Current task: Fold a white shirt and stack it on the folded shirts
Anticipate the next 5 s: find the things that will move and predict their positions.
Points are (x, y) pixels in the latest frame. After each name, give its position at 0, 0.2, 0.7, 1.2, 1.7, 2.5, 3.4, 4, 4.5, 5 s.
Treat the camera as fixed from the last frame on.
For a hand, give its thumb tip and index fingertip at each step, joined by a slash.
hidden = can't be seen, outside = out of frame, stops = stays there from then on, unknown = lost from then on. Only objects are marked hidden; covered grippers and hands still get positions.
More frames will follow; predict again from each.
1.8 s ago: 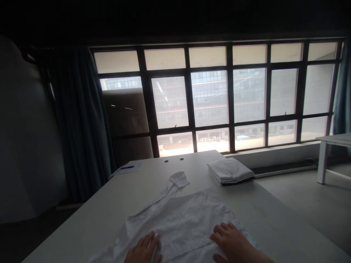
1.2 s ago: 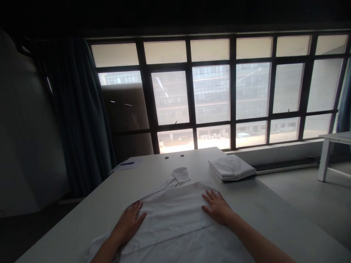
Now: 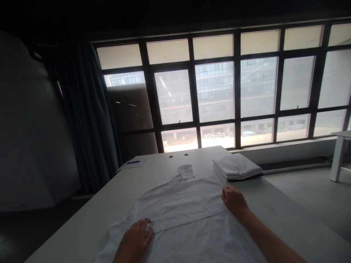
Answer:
white long-sleeved shirt: (184, 223) (182, 224) (183, 216) (184, 216) (185, 213) (184, 215) (185, 216) (183, 214) (182, 209) (182, 210)
left hand: (150, 231)/(150, 222) (157, 252)/(153, 229) (157, 224)/(155, 210) (154, 218)/(154, 206) (181, 234)/(183, 211) (142, 231)/(141, 215) (142, 243)/(146, 223) (143, 250)/(147, 227) (147, 246)/(142, 251) outside
right hand: (224, 193)/(224, 195) (220, 209)/(219, 199) (210, 201)/(212, 191) (220, 192)/(217, 189) (183, 223)/(182, 207) (225, 207)/(227, 195) (223, 217)/(222, 202) (212, 229)/(212, 211) (213, 219)/(213, 205) (215, 220)/(211, 211)

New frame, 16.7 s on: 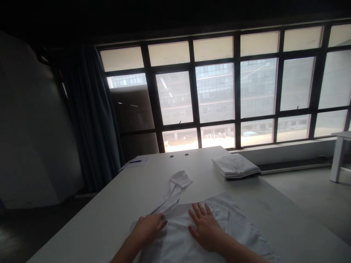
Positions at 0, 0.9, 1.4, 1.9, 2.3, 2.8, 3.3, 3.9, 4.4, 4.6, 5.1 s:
white long-sleeved shirt: (184, 232) (188, 231) (186, 231) (184, 236) (183, 235) (177, 224) (178, 226) (182, 229) (186, 228) stops
left hand: (165, 220)/(164, 216) (168, 195)/(164, 191) (155, 185)/(155, 192) (146, 206)/(151, 214) (138, 233)/(142, 218) (145, 208)/(143, 200) (145, 208)/(143, 202) (143, 209)/(143, 199) (136, 212)/(137, 210) (135, 216)/(136, 213) (134, 206)/(135, 205)

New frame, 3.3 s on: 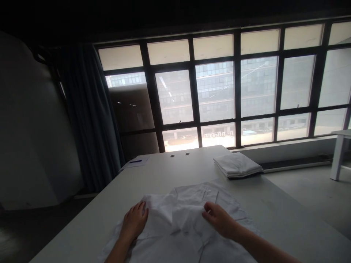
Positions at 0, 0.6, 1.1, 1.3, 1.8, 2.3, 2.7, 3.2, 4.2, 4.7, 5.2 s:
white long-sleeved shirt: (181, 226) (185, 230) (189, 229) (188, 229) (188, 226) (187, 227) (189, 229) (195, 227) (193, 226) (190, 225) (188, 225)
left hand: (146, 209)/(144, 202) (145, 209)/(145, 199) (137, 213)/(139, 211) (136, 217)/(138, 214) (135, 207)/(136, 206) (138, 209)/(135, 216) (120, 238)/(115, 237) (160, 206)/(160, 206) (151, 202)/(148, 210) (146, 204)/(143, 211) (134, 207)/(130, 217)
right hand: (203, 213)/(206, 215) (238, 234)/(236, 226) (245, 227)/(240, 220) (245, 224)/(241, 216) (249, 240)/(241, 228) (247, 225)/(240, 215) (244, 221)/(238, 212) (247, 231)/(240, 219) (244, 237)/(237, 229) (243, 233)/(235, 225) (234, 250)/(224, 226)

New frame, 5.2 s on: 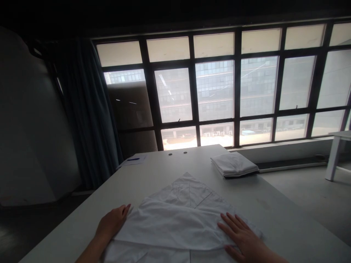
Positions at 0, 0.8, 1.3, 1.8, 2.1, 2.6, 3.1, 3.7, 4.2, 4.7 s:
white long-sleeved shirt: (182, 223) (183, 223) (182, 221) (179, 218) (176, 202) (174, 204) (175, 203) (175, 202) (174, 202) (173, 199)
left hand: (130, 205)/(126, 215) (158, 210)/(153, 200) (145, 246)/(146, 231) unknown
right hand: (227, 248)/(217, 225) (227, 250)/(218, 225) (227, 253)/(217, 224) (220, 236)/(216, 214) (207, 210)/(210, 196) (202, 227)/(200, 204) (198, 224)/(196, 227) (219, 212)/(207, 206) (235, 206)/(226, 204) (226, 194)/(224, 194)

